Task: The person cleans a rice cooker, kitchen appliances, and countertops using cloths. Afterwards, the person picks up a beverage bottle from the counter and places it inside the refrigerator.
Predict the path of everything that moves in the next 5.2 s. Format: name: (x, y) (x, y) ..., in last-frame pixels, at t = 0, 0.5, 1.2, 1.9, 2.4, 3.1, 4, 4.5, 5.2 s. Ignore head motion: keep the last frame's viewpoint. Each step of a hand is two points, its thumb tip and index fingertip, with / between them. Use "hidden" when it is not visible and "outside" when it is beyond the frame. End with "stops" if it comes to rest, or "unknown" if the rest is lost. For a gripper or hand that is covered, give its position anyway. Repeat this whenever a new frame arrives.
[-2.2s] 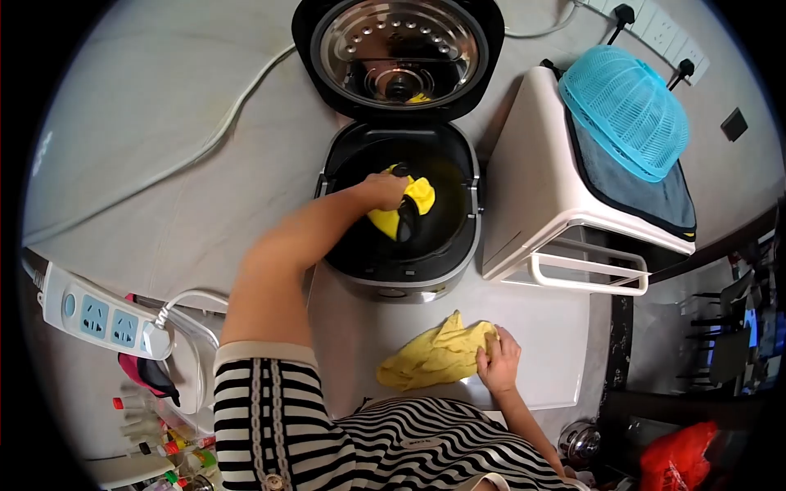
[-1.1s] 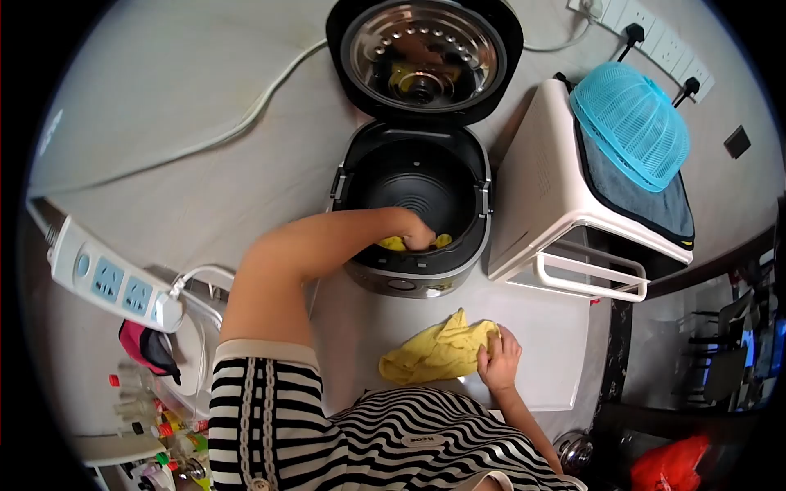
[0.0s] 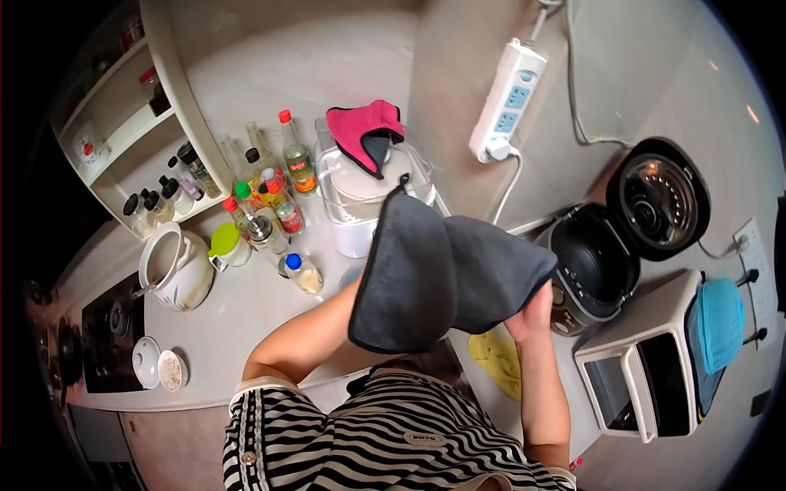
grey and yellow cloth with black trim: (442, 270) (387, 189) (346, 111) (361, 170) (388, 182) stops
pink and grey cloth with black trim: (366, 133) (366, 133) (271, 56) (332, 59) (347, 77) (369, 135) (367, 122) (364, 143) (373, 138)
left hand: (421, 245)/(451, 256) (305, 135)/(306, 129) (238, 8)/(252, 7) (308, 5)/(319, 13) (375, 22)/(356, 32) (347, 112)/(340, 96) (331, 102)/(335, 99) (320, 123)/(319, 120) (683, 191)/(684, 156)
right hand: (545, 262)/(510, 249) (442, 142)/(402, 145) (391, 52)/(341, 64) (410, 157)/(407, 142) (360, 84)/(384, 59) (380, 149)/(387, 136) (390, 126)/(392, 127) (358, 190)/(351, 177) (551, 372)/(552, 368)

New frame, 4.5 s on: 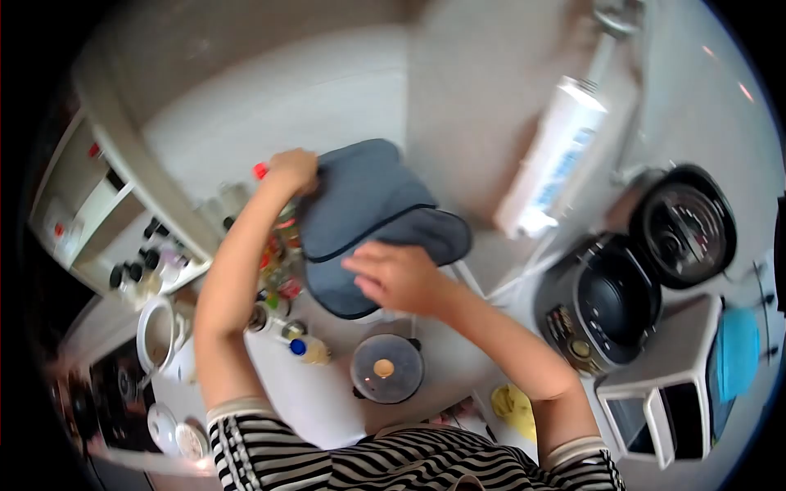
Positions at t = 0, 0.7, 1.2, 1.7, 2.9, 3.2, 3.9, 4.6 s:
pink and grey cloth with black trim: (359, 194) (404, 210) stops
yellow cleaning rag: (515, 409) (515, 409) (515, 409) (515, 409) (515, 409) (515, 409) (548, 405) (512, 450)
black rice cooker: (604, 302) (606, 304) (614, 302) (598, 292) (587, 291) (585, 286) (588, 299) (540, 344)
left hand: (302, 181)/(300, 175) (715, 233)/(716, 190) (709, 232)/(701, 219) (612, 327)/(620, 300) (615, 229)/(599, 228) (628, 238)/(608, 225) (642, 259)/(636, 262) (614, 345)/(610, 357)
right hand: (362, 284)/(350, 268) (576, 425)/(576, 421) (624, 411)/(630, 404) (617, 354)/(639, 339) (608, 355)/(631, 345) (607, 370)/(632, 359) (575, 405)/(581, 397) (544, 447)/(539, 447)

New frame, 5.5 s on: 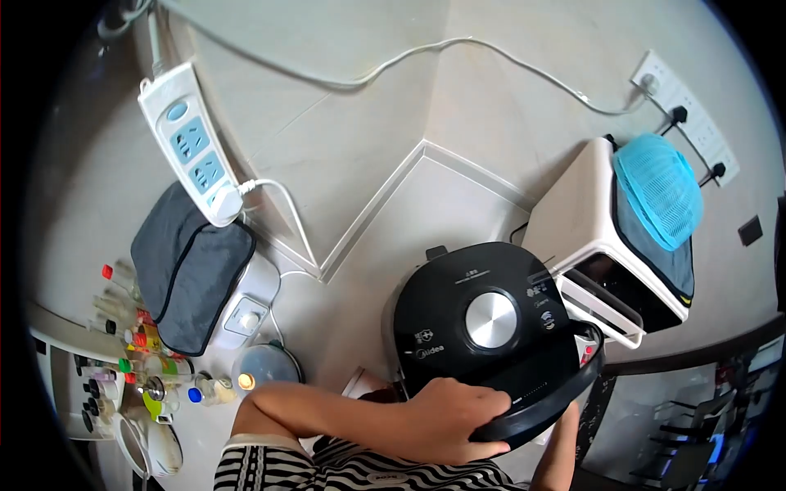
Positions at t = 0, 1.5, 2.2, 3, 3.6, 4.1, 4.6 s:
yellow cleaning rag: hidden (411, 211) (427, 170) (510, 212) (492, 214) (505, 239) (482, 264)
black rice cooker: (489, 341) (464, 324) (478, 305) stops
left hand: (507, 445)/(486, 420) (415, 239)/(410, 221) (449, 178)/(425, 167) (514, 240)/(520, 238) (486, 217)/(493, 214) (503, 241)/(508, 234) (487, 264)/(489, 264)
right hand: (543, 371)/(542, 364) (566, 341)/(566, 332) (575, 338)/(565, 339) (577, 340)/(565, 346) stops

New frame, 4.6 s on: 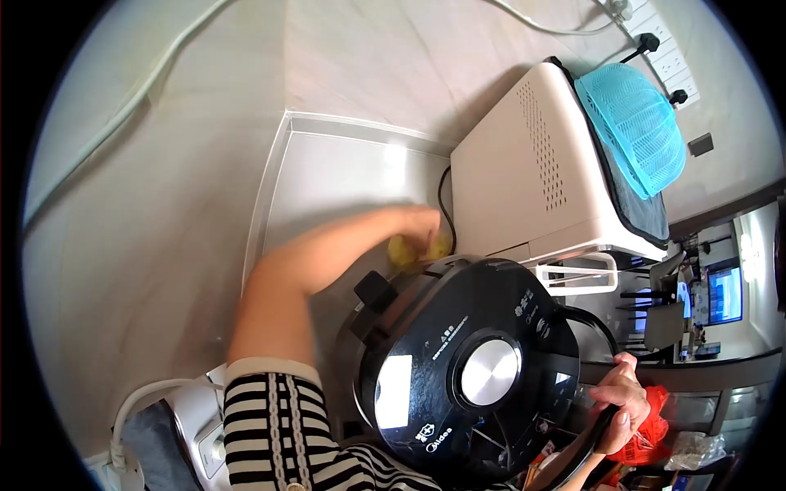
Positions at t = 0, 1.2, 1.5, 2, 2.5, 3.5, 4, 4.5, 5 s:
yellow cleaning rag: (416, 249) (305, 195) (309, 211) (304, 183) (299, 215) (301, 184) (317, 260) (295, 216) (293, 215)
black rice cooker: (470, 371) (478, 396) (484, 412) (482, 404) (476, 401) (470, 399) (472, 402) (470, 409) (475, 413)
left hand: (421, 245)/(423, 244) (313, 207)/(298, 196) (318, 235)/(312, 232) (317, 200)/(309, 198) (318, 230)/(309, 228) (321, 194)/(299, 185) (316, 266)/(309, 256) (325, 223)/(297, 206) (314, 211)/(291, 201)

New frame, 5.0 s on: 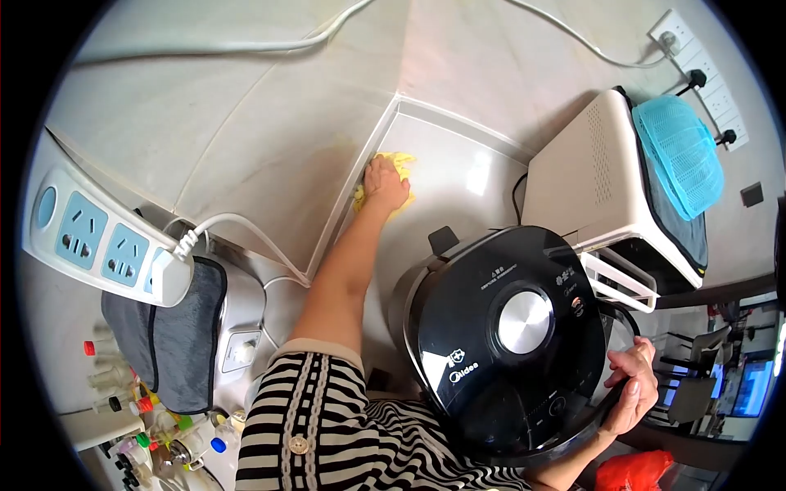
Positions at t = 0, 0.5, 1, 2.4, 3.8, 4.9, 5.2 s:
yellow cleaning rag: (387, 178) (386, 180) (388, 193) (403, 98) (470, 145) (499, 126) (477, 122)
black rice cooker: (506, 341) (505, 340) (502, 337) (502, 321) (517, 304) (526, 303) (525, 305)
left hand: (406, 179)/(388, 166) (403, 177)/(388, 165) (411, 197)/(399, 176) (402, 113)/(402, 101) (512, 176)/(520, 149) (518, 148)/(531, 145) (462, 130)/(477, 123)

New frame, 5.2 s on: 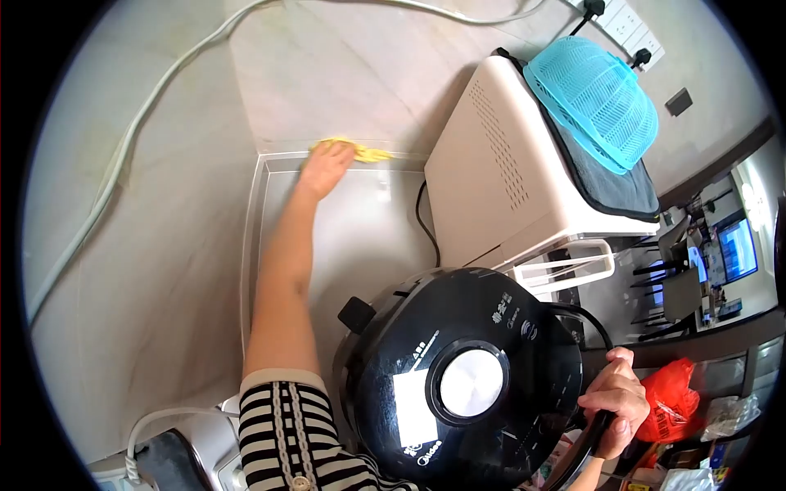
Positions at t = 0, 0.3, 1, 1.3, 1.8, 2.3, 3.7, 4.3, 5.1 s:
yellow cleaning rag: (351, 151) (282, 143) (276, 62) (265, 124) (257, 172) (195, 160) (247, 341) (248, 296) (286, 222)
black rice cooker: (461, 383) (466, 387) (453, 386) (458, 399) (476, 410) (529, 453) (516, 469) (492, 452) (450, 400)
left hand: (339, 166)/(352, 151) (280, 149)/(271, 136) (260, 61)/(259, 47) (263, 133)/(261, 127) (286, 167)/(284, 165) (205, 165)/(206, 142) (273, 361)/(256, 336) (261, 286)/(243, 270) (295, 236)/(297, 218)
right hand: (620, 421)/(585, 403) (626, 423)/(583, 400) (618, 424)/(579, 402) (618, 425)/(581, 404) (617, 425)/(582, 400) (591, 421)/(592, 406) (596, 428)/(587, 412) (603, 433)/(582, 406) (612, 430)/(582, 404)

